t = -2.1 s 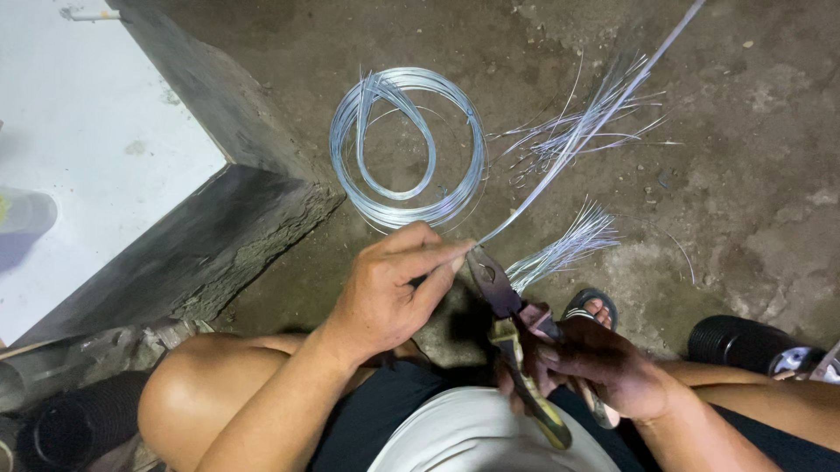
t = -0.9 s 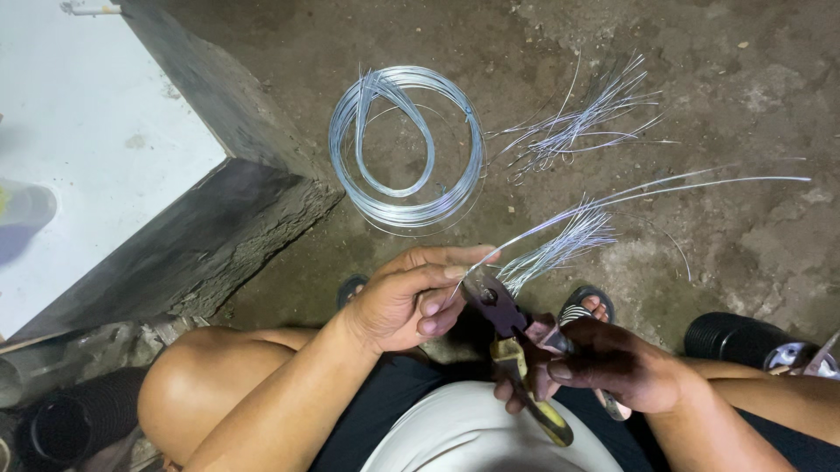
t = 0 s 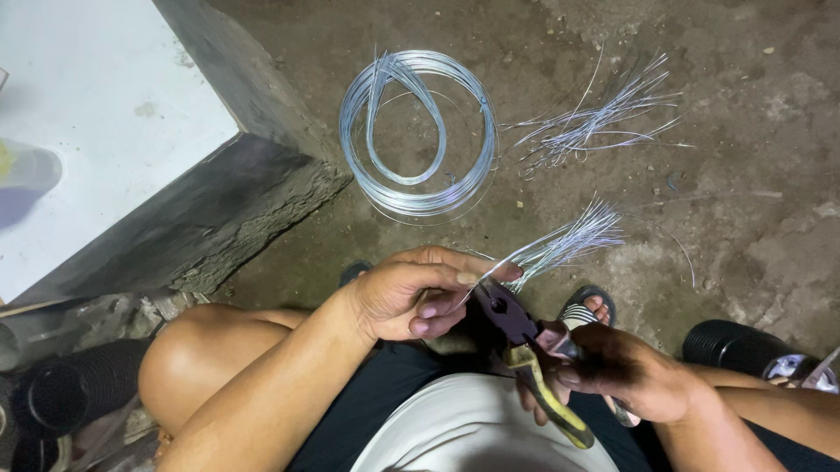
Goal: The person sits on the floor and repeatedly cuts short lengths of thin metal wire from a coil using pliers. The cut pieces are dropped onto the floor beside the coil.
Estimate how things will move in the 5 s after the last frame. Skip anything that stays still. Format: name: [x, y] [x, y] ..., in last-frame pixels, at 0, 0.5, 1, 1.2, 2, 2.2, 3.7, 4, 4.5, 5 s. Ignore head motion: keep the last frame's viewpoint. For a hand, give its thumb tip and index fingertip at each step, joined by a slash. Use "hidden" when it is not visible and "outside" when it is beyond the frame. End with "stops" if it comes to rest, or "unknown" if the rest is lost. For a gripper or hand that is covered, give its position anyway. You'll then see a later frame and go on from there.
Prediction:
pliers with yellow and pink handles: [533, 346] [531, 339] [545, 274] [540, 281] [536, 281] [536, 282] [535, 289] [533, 289] [533, 287] [531, 275]
twisted wire strands with hooked end: [597, 219] [606, 215] [552, 152] [552, 149] [534, 178] [536, 180] [535, 199] [533, 200] [532, 197] [530, 189]
left hand: [463, 284]/[509, 276] [463, 274]/[505, 268] [483, 241]/[491, 231] [480, 241]/[481, 231] [475, 243]/[475, 235] [476, 243]/[474, 233] [478, 245]/[490, 261] [477, 246]/[489, 262] [475, 241]/[489, 258] [484, 239]/[478, 215]
right hand: [566, 381]/[550, 379] [559, 376]/[525, 372] [541, 312]/[536, 303] [534, 314]/[532, 295] [538, 313]/[542, 292] [537, 312]/[541, 291] [525, 319]/[516, 303] [525, 319]/[519, 289] [529, 319]/[525, 292] [524, 308]/[529, 288]

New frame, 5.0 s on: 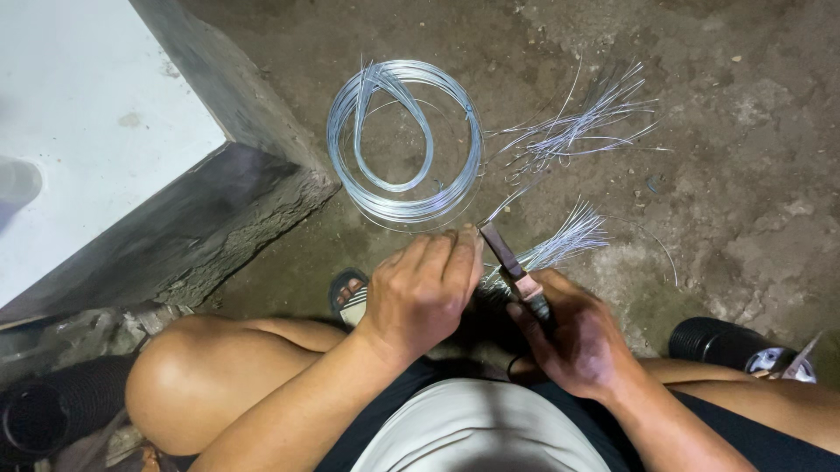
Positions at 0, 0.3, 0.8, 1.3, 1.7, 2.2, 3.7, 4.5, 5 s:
twisted wire strands with hooked end: [518, 195] [520, 194] [597, 159] [622, 147] [623, 136] [624, 138] [611, 135] [564, 132] [521, 195]
left hand: [476, 245]/[470, 221] [469, 250]/[466, 231] [470, 248]/[468, 236] [468, 248]/[470, 238] [473, 245]/[479, 245] [474, 245]/[479, 248] [465, 246]/[481, 258] [466, 247]/[469, 234] [473, 241]/[482, 243]
right hand: [516, 312]/[519, 292] [519, 311]/[520, 299] [511, 315]/[510, 309] [509, 316]/[508, 303] [507, 321]/[506, 311] [506, 318]/[503, 302] [512, 316]/[505, 289] [507, 315]/[497, 299] [513, 312]/[511, 299]

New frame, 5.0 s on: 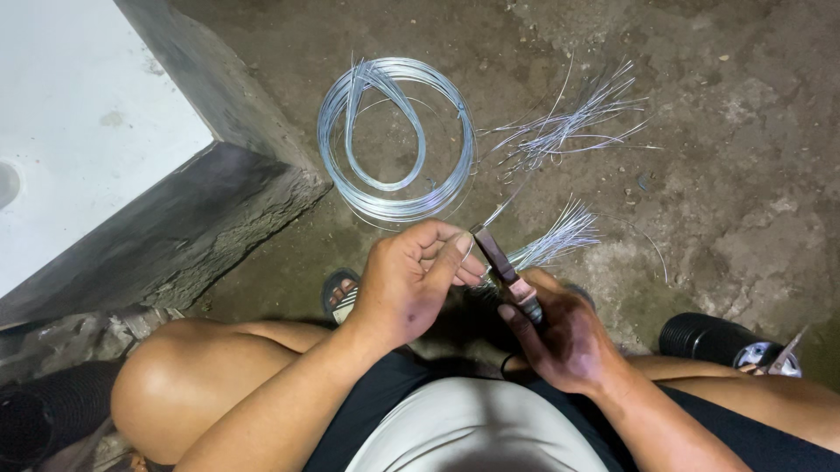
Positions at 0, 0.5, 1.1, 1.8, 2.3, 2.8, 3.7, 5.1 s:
pliers with yellow and pink handles: [513, 282] [513, 284] [514, 288] [516, 290] [517, 293] [525, 300] [518, 277] [522, 257]
twisted wire strands with hooked end: [514, 194] [512, 208] [517, 196] [516, 203] [522, 208] [546, 216] [517, 174] [484, 224]
left hand: [468, 241]/[477, 243] [461, 241]/[476, 246] [466, 246]/[479, 250] [464, 250]/[478, 254] [466, 258]/[477, 261] [466, 269]/[478, 275] [471, 250]/[472, 240] [489, 263]/[492, 266]
right hand: [508, 311]/[505, 298] [506, 316]/[494, 291] [508, 312]/[508, 307] [510, 318]/[503, 294] [511, 319]/[502, 290] [512, 321]/[502, 289] [521, 313]/[519, 281] [504, 296]/[505, 292]

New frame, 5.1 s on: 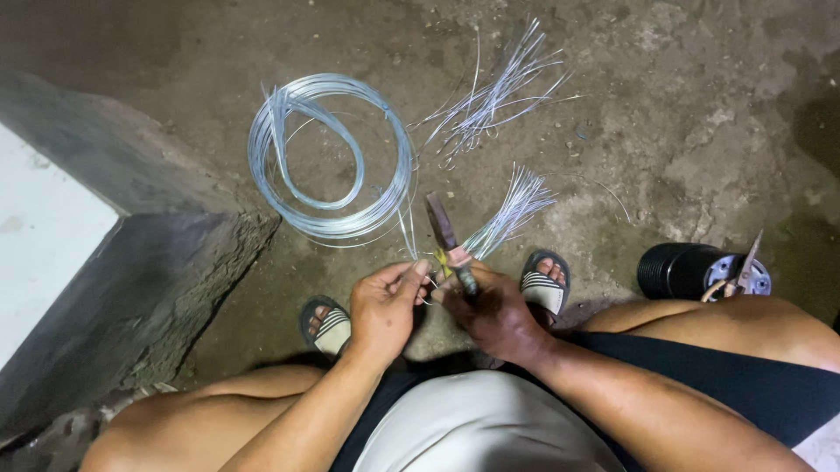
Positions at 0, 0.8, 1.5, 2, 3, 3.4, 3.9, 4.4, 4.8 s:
pliers with yellow and pink handles: [453, 253] [629, 177] [636, 183] [610, 190] [571, 189] [573, 188] [505, 221] [512, 207] [499, 209]
twisted wire strands with hooked end: hidden hidden hidden hidden hidden hidden [500, 195] [516, 180] [559, 147]
left hand: [423, 267]/[430, 268] [441, 210]/[440, 204] [400, 252]/[404, 245] [398, 257]/[401, 249] [405, 259]/[404, 257] [336, 260]/[331, 260] [444, 279]/[453, 268] [453, 291]/[458, 271] [446, 286]/[446, 272]
right hand: [444, 297]/[444, 293] [594, 196]/[578, 199] [609, 200]/[585, 204] [586, 207]/[567, 210] [544, 210]/[530, 215] [549, 209]/[534, 215] [480, 250]/[469, 251] [484, 245]/[469, 238] [472, 258]/[458, 241]

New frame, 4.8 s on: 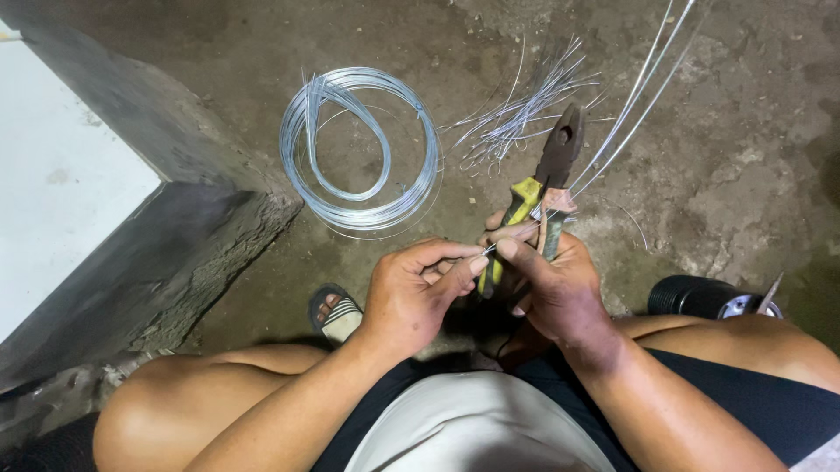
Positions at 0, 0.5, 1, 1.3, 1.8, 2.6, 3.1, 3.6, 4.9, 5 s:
pliers with yellow and pink handles: [541, 201] [540, 201] [524, 203] [513, 230] [481, 295] [484, 287] [488, 282] [489, 285] [482, 285] [482, 284]
twisted wire strands with hooked end: [610, 144] [593, 158] [639, 187] [593, 122] [581, 145] [568, 159] [570, 162] [578, 152] [567, 139] [566, 138]
left hand: [483, 266]/[484, 254] [479, 271]/[486, 259] [475, 272]/[486, 262] [446, 236]/[448, 216] [422, 228]/[428, 207] [415, 227]/[419, 207] [417, 231]/[423, 212] [423, 241]/[420, 234] [419, 239]/[431, 258] [418, 242]/[430, 258]
right hand: [510, 244]/[497, 228] [510, 247]/[496, 238] [517, 245]/[487, 238] [514, 259]/[488, 246] [506, 332]/[485, 345] [501, 333]/[476, 321] [489, 318]/[483, 300] [488, 318]/[490, 298] [475, 313]/[469, 295] [478, 312]/[472, 292]

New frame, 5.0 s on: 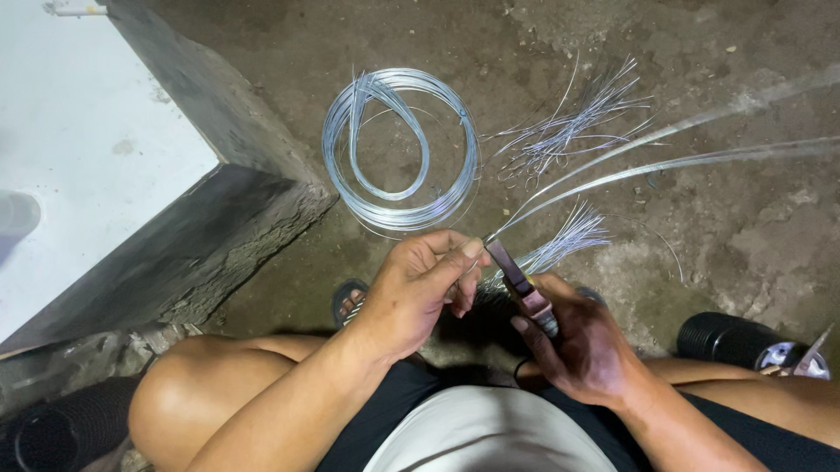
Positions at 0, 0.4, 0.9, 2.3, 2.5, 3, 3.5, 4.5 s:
pliers with yellow and pink handles: [528, 296] [529, 296] [524, 287] [524, 292] [523, 292] [528, 294] [533, 292] [559, 250]
twisted wire strands with hooked end: [637, 160] [621, 153] [621, 145] [591, 131] [591, 131] [603, 131] [605, 128] [496, 131]
left hand: [474, 248]/[483, 265] [473, 244]/[489, 263] [469, 258]/[472, 227] [480, 248]/[482, 245] [480, 247]/[485, 244] [483, 247]/[491, 248] [480, 244]/[495, 250] [519, 273]/[529, 267]
right hand: [521, 323]/[517, 303] [529, 321]/[520, 296] [518, 321]/[513, 302] [515, 323]/[507, 304] [515, 320]/[506, 296] [520, 320]/[510, 297] [525, 314]/[518, 298] [530, 286]/[527, 296]

